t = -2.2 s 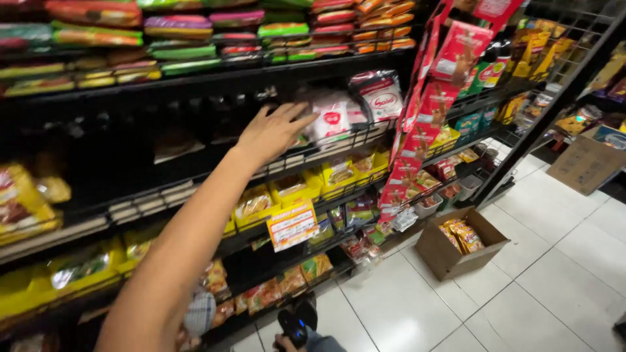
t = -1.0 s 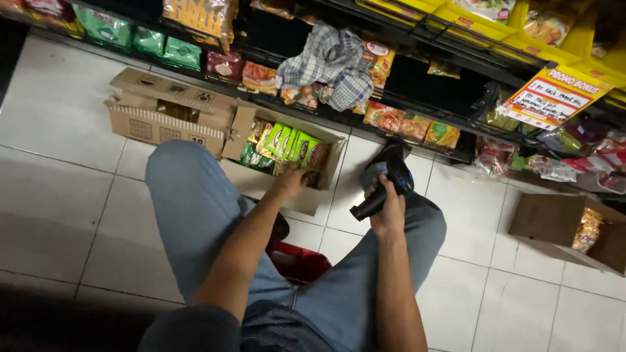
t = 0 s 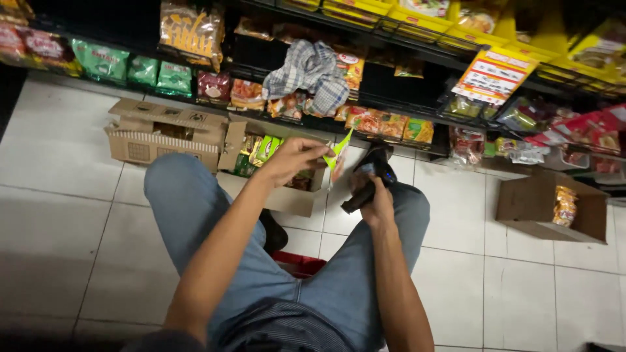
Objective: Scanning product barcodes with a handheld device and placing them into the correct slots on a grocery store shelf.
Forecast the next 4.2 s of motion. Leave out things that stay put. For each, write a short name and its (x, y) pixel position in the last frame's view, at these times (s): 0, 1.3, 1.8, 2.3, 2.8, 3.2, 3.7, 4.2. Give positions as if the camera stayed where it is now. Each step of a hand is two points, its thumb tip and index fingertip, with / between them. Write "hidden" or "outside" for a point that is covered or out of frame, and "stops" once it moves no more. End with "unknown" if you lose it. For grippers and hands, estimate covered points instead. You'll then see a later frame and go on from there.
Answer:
black handheld barcode scanner: (372, 180) (348, 176) (377, 171) (373, 171) (334, 186) (335, 185) (377, 171) (386, 172)
green Sajiku seasoning packet: (338, 154) (345, 151) (338, 160) (326, 141) (319, 134) (321, 135) (314, 159) (342, 181)
left hand: (325, 154)/(329, 158) (323, 170)/(330, 167) (316, 167)/(328, 163) (305, 156)/(313, 148) (299, 151)/(304, 141) (300, 152)/(307, 143) (301, 165)/(307, 157) (339, 194)/(351, 188)
right hand: (372, 176)/(366, 173) (329, 191)/(334, 185) (358, 175)/(362, 172) (355, 177)/(357, 177) (320, 196)/(322, 196) (321, 195)/(322, 195) (361, 174)/(361, 170) (366, 173)/(371, 168)

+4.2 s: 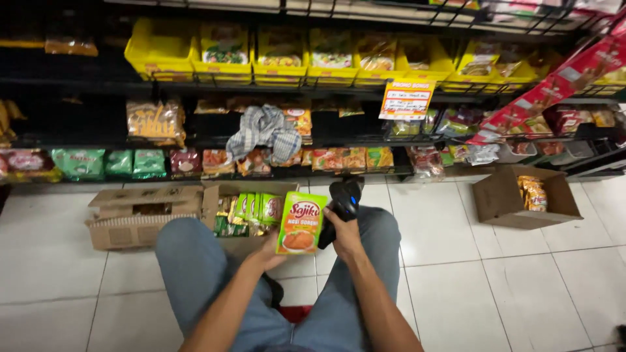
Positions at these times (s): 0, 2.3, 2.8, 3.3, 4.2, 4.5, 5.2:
green Sajiku seasoning packet: (301, 223) outside outside outside hidden hidden hidden
left hand: (303, 236)/(314, 227) (434, 15)/outside outside outside (262, 229)/(253, 224) (270, 235)/(264, 231) (273, 220)/(269, 218)

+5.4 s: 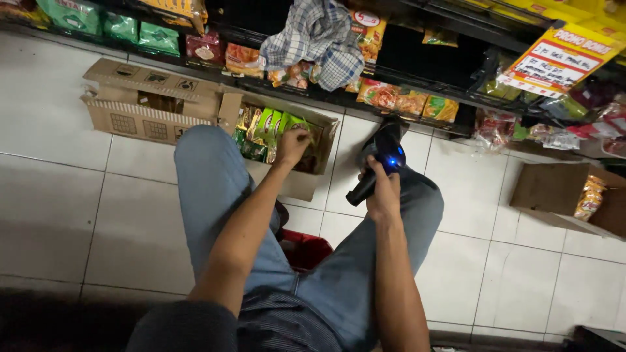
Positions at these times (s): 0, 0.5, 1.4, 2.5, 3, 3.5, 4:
black handheld barcode scanner: (383, 163) (378, 166) (364, 165) (375, 164) (337, 179) (338, 179) (388, 168)
green Sajiku seasoning packet: (298, 130) (350, 121) (328, 145) (314, 123) (315, 123) (310, 121) (340, 163)
left hand: (310, 137)/(309, 132) (325, 130)/(332, 128) (322, 147)/(341, 153) (328, 161)/(332, 143) (321, 157)/(329, 143) (319, 153)/(323, 139) (326, 168)/(335, 166)
right hand: (371, 159)/(372, 158) (377, 158)/(369, 157) (342, 175)/(348, 168) (358, 169)/(360, 165) (324, 196)/(330, 192) (324, 195)/(330, 194) (373, 167)/(373, 157)

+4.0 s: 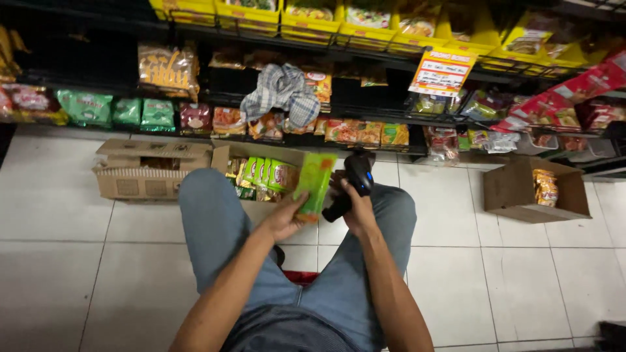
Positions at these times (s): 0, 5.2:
green Sajiku seasoning packet: (314, 186) outside
left hand: (304, 194)/(311, 191) outside

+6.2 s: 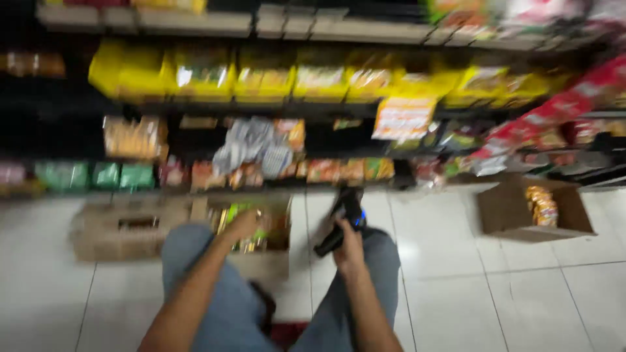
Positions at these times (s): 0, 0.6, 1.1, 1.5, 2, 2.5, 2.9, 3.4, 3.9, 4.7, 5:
black handheld barcode scanner: (345, 221) (339, 226) (336, 225) (336, 219) (326, 216) (319, 236) (315, 250) (315, 255) (305, 223) (284, 244) (279, 249)
green Sajiku seasoning packet: hidden (265, 216) (265, 216) (255, 210) (274, 191) (282, 207) (282, 210) (294, 212) (269, 225) (241, 204) (241, 206)
left hand: (268, 214)/(267, 212) (264, 234)/(256, 233) (267, 224)/(264, 228) (271, 215)/(267, 216) (249, 195)/(254, 192) (241, 209)/(247, 214) (244, 213)/(250, 217) (256, 212)/(260, 216) (274, 217)/(292, 218) (211, 196)/(252, 188) (203, 199)/(252, 188)
right hand: (337, 221)/(339, 218) (330, 220)/(331, 219) (326, 219)/(327, 219) (327, 218)/(328, 217) (316, 219)/(315, 218) (311, 229)/(320, 205) (308, 233)/(309, 213) (307, 231)/(303, 221) (295, 245)/(293, 226) (284, 262)/(296, 224) (276, 266)/(286, 228)

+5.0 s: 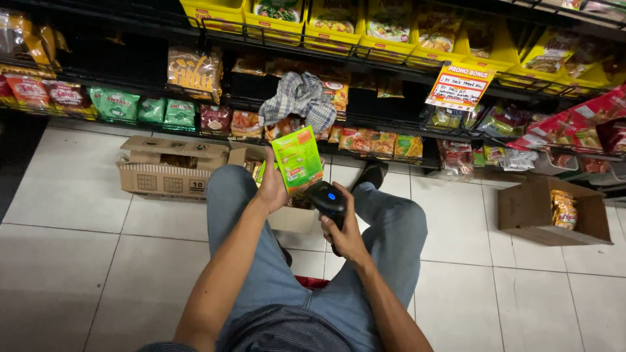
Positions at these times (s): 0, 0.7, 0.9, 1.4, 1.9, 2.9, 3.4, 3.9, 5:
black handheld barcode scanner: (328, 203) (324, 205) (324, 205) (378, 194) (391, 206) hidden hidden (365, 181) (366, 185)
green Sajiku seasoning packet: (297, 159) (299, 161) (299, 162) (289, 160) (295, 134) outside outside outside outside
left hand: (265, 147)/(307, 146) (271, 149)/(309, 150) (272, 149)/(310, 149) (275, 150)/(307, 147) (289, 140)/(302, 141) outside outside outside outside
right hand: (323, 219)/(337, 186) (318, 222)/(329, 188) (319, 221)/(329, 188) (380, 194)/(383, 181) (405, 197)/(390, 197) unknown

